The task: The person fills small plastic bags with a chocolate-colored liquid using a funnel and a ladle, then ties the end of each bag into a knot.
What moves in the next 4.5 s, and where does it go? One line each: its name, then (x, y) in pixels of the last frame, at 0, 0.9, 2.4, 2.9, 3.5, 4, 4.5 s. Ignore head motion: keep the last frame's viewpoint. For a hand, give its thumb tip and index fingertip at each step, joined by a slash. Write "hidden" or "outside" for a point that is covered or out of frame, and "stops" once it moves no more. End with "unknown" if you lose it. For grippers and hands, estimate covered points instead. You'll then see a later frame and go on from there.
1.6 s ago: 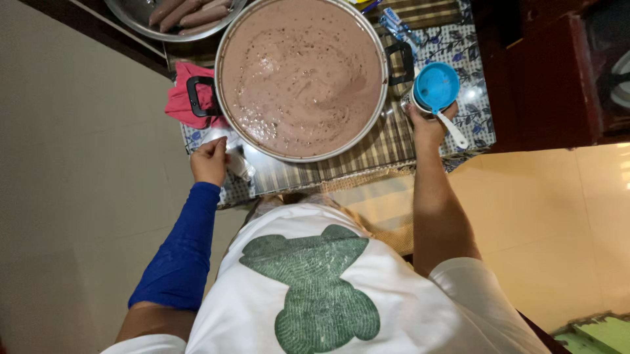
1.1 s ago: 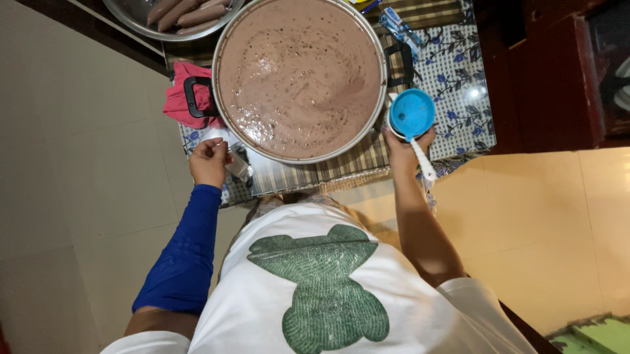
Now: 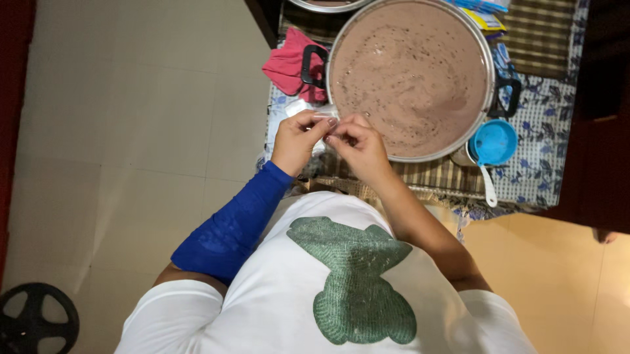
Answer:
blue plastic funnel: (494, 143) (494, 143) (506, 142) (509, 147) (480, 87) (423, 73) (426, 77)
narrow clear plastic bag: (328, 123) (329, 136) (339, 125) (352, 134) stops
left hand: (329, 123)/(332, 123) (327, 85)/(335, 81) (342, 111)/(342, 109) (353, 118)/(355, 111) (361, 128)/(364, 117) (361, 127)/(365, 117) (359, 122)/(367, 114)
right hand: (329, 143)/(332, 135) (332, 188)/(330, 187) (508, 165)/(515, 167) (531, 160)/(537, 164) (516, 124)/(517, 121) (465, 104)/(470, 109) (467, 110)/(469, 111)

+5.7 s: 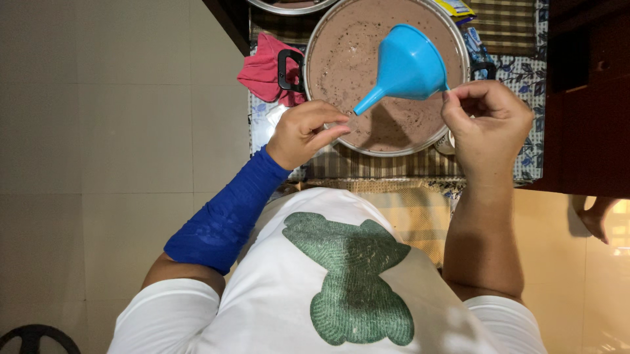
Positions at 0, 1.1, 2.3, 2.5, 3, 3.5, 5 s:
blue plastic funnel: (408, 67) (362, 88) (303, 82) (308, 84) (313, 87) (330, 89) (327, 81)
white plastic ladle: (494, 151) (494, 151) (505, 122) (476, 101) (454, 115) (442, 112) (377, 81)
narrow clear plastic bag: (337, 130) (335, 144) (295, 130) (299, 131) (305, 134) (317, 138) hidden
left hand: (345, 132)/(343, 119) (337, 126)/(344, 112) (305, 116)/(300, 102) (308, 117)/(303, 103) (313, 120)/(308, 105) (323, 118)/(321, 98) (321, 110)/(315, 86)
right hand: (450, 94)/(456, 93) (399, 125)/(411, 109) (519, 163)/(528, 152) (481, 147)/(488, 138) (466, 151)/(473, 145) (460, 148)/(467, 140) (438, 119)/(442, 107)

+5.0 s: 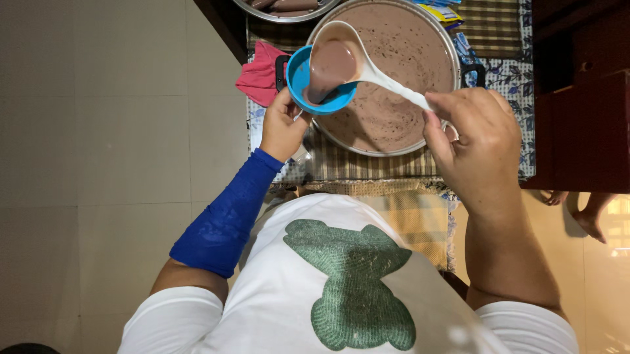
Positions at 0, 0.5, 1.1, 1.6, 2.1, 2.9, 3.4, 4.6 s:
blue plastic funnel: (321, 83) (314, 81) (314, 76) (316, 74) (316, 80) (331, 88) (340, 99) (500, 116)
white plastic ladle: (366, 71) (354, 68) (369, 65) (431, 81) (462, 115) (476, 156) stops
narrow clear plastic bag: hidden hidden hidden hidden hidden hidden (324, 145) (337, 133)
left hand: (316, 111)/(310, 87) (312, 112)/(303, 88) (311, 109)/(308, 86) (310, 109)/(309, 95) (305, 113)/(302, 97) (319, 123)/(316, 100) (320, 138)/(323, 119) (328, 136)/(341, 115)
right hand: (429, 112)/(432, 100) (423, 120)/(426, 110) (432, 120)/(435, 107) (453, 135)/(456, 125) (484, 159)/(489, 149) (450, 135)/(454, 121) (379, 124)/(387, 121) (518, 134)/(520, 138)

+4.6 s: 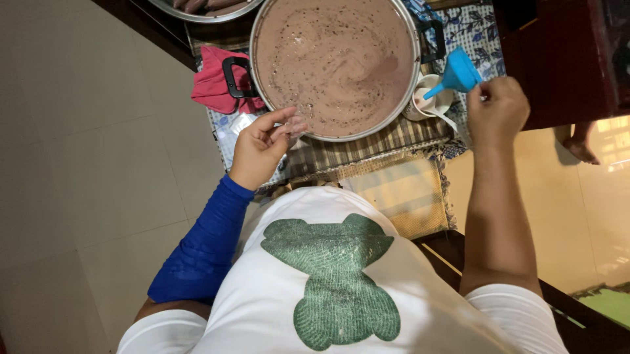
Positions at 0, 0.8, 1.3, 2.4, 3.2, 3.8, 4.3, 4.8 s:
blue plastic funnel: (458, 74) (408, 106) stops
narrow clear plastic bag: (293, 130) (289, 123) (270, 129) (269, 126) (277, 116) (284, 110) (293, 112) (303, 130)
left hand: (285, 134)/(292, 110) (279, 133)/(257, 80) (271, 138)/(251, 88) (278, 139)/(294, 135) (280, 121)/(297, 129) (281, 112)/(295, 123) (287, 110)/(307, 117) (302, 121)/(322, 128)
right hand: (480, 89)/(483, 92) (315, 136)/(309, 105) (276, 126)/(270, 118) (268, 129)/(263, 121) (274, 82)/(272, 76) (320, 56)/(301, 25) (347, 92)/(299, 53) (310, 116)/(303, 111)

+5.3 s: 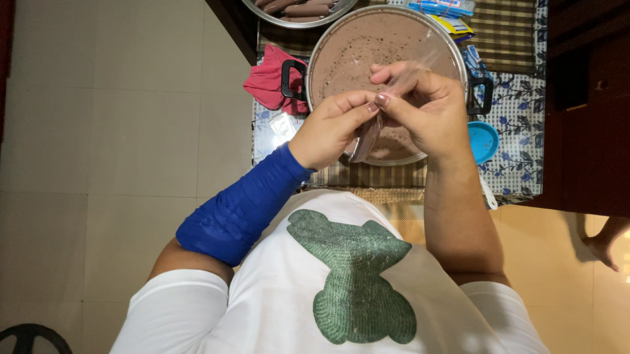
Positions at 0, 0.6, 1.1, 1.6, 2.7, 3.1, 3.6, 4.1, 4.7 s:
narrow clear plastic bag: (373, 123) (374, 124) (346, 115) (351, 111) (312, 161) (309, 163) (315, 155) (345, 126) (375, 146)
left hand: (371, 106)/(389, 106) (375, 115)/(378, 130) (332, 85)/(336, 91) (325, 81)/(330, 82) (329, 139)/(334, 150) (331, 145)/(332, 157) (342, 135)/(344, 147) (361, 100)/(355, 93) (376, 122)/(385, 122)
right hand: (382, 102)/(387, 99) (385, 103)/(391, 97) (349, 155)/(366, 89) (374, 132)/(363, 137) (378, 139)/(378, 131) (375, 139)/(366, 121) (370, 134)/(364, 116) (366, 149)/(362, 164) (407, 116)/(397, 128)

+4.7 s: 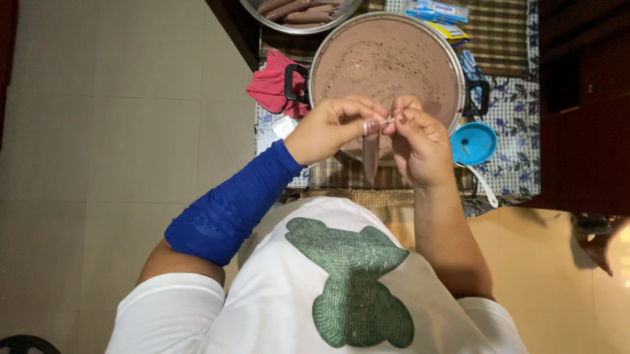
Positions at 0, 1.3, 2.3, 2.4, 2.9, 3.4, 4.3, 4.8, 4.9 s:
narrow clear plastic bag: (371, 150) (373, 142) (373, 140) (370, 141) (368, 146) (363, 164) outside stops
left hand: (372, 127)/(381, 127) (367, 134)/(371, 132) (362, 136)/(360, 142) (365, 136)/(365, 136) (374, 134)/(379, 139) (357, 149)/(364, 158) (333, 13)/(331, 7) outside outside/(279, 4)
right hand: (402, 121)/(393, 133) (383, 130)/(383, 127) (391, 117)/(390, 116) (379, 125)/(379, 125) (368, 136)/(368, 137) (387, 129)/(385, 130) (464, 136)/(467, 113) (453, 149)/(452, 132) (444, 146)/(443, 131)

